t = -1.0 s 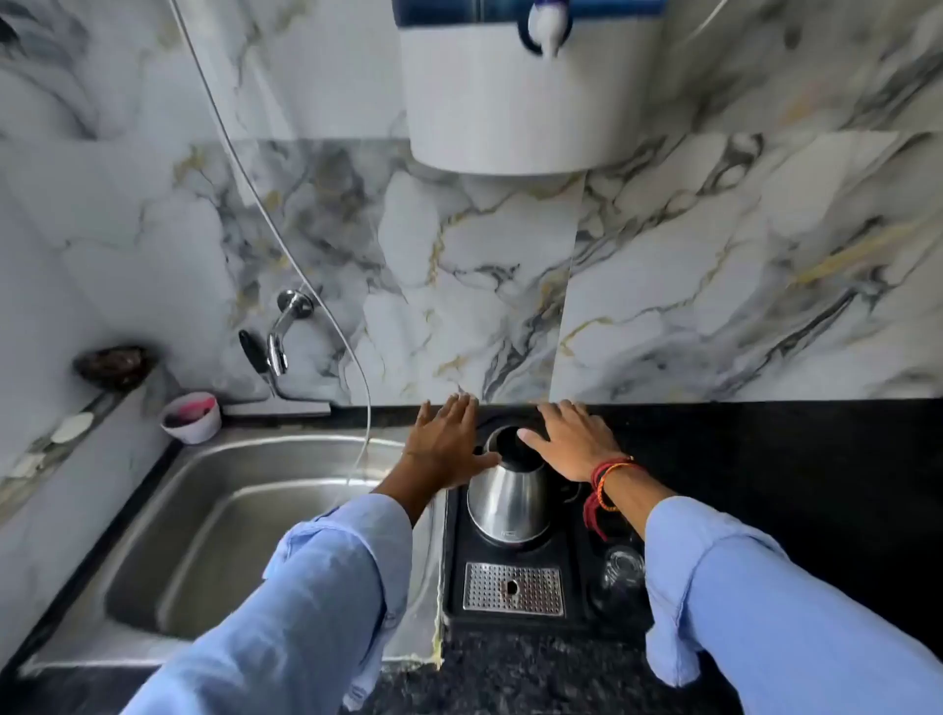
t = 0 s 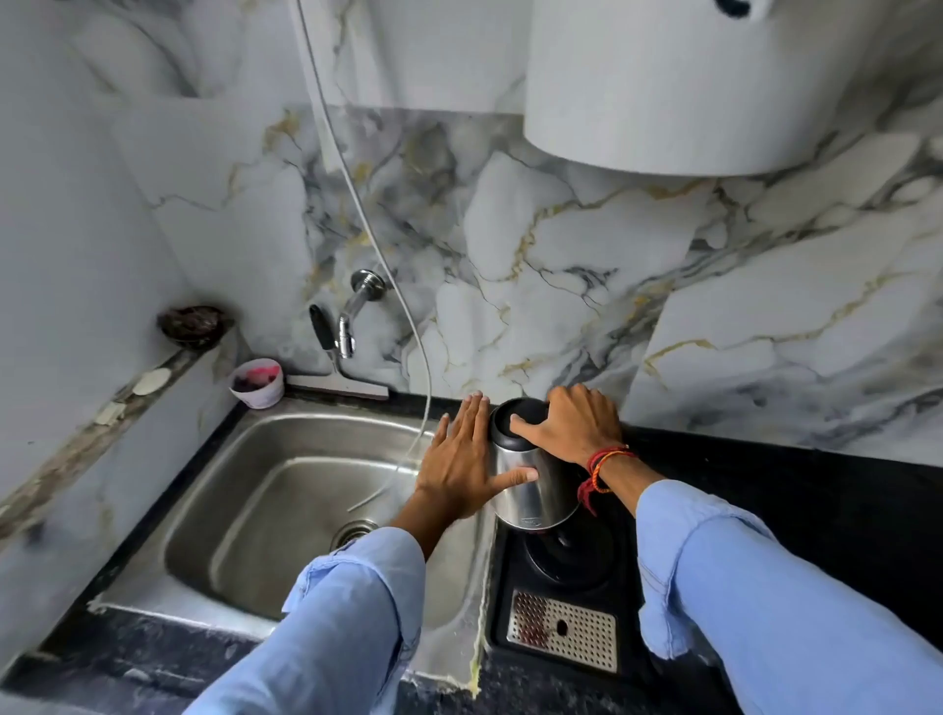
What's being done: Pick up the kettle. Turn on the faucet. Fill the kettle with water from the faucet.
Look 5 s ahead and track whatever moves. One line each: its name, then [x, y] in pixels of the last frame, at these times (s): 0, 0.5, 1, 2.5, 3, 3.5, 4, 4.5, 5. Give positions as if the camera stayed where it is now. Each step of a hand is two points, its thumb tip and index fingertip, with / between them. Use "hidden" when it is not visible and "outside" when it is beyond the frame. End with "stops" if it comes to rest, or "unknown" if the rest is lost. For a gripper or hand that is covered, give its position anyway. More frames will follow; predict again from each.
stainless steel kettle with black lid: [530, 469] [387, 414] [337, 429] [332, 401] [331, 400] [331, 401] [322, 394] [326, 398] [329, 405]
left hand: [536, 469]/[482, 395] [411, 414]/[384, 350] [342, 403]/[341, 385] [340, 407]/[329, 358] [342, 405]/[329, 356] [340, 407]/[330, 359] [332, 378]/[335, 357] [355, 340]/[335, 354] [330, 350]/[343, 380]
right hand: [513, 418]/[554, 416] [399, 362]/[436, 380] [388, 363]/[386, 386] [379, 343]/[380, 369] [382, 343]/[374, 365] [380, 344]/[374, 366] [373, 339]/[373, 368] [378, 345]/[372, 368] [378, 345]/[381, 377]

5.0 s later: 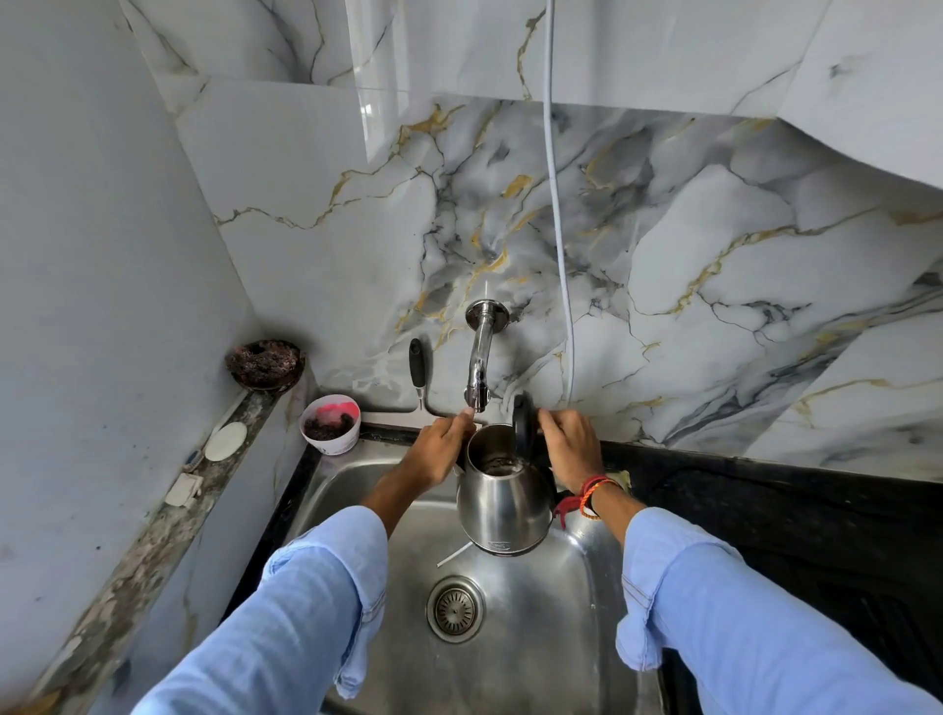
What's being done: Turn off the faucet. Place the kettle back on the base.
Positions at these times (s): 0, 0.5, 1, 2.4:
stainless steel kettle with black lid: [502, 492] [560, 513] [639, 548] [855, 644]
left hand: [472, 409]/[484, 444] [589, 481]/[543, 394] [685, 531]/[608, 418] [912, 626]/[789, 536]
right hand: [538, 405]/[548, 446] [599, 406]/[625, 459] [681, 429]/[718, 488] [889, 580]/[860, 559]

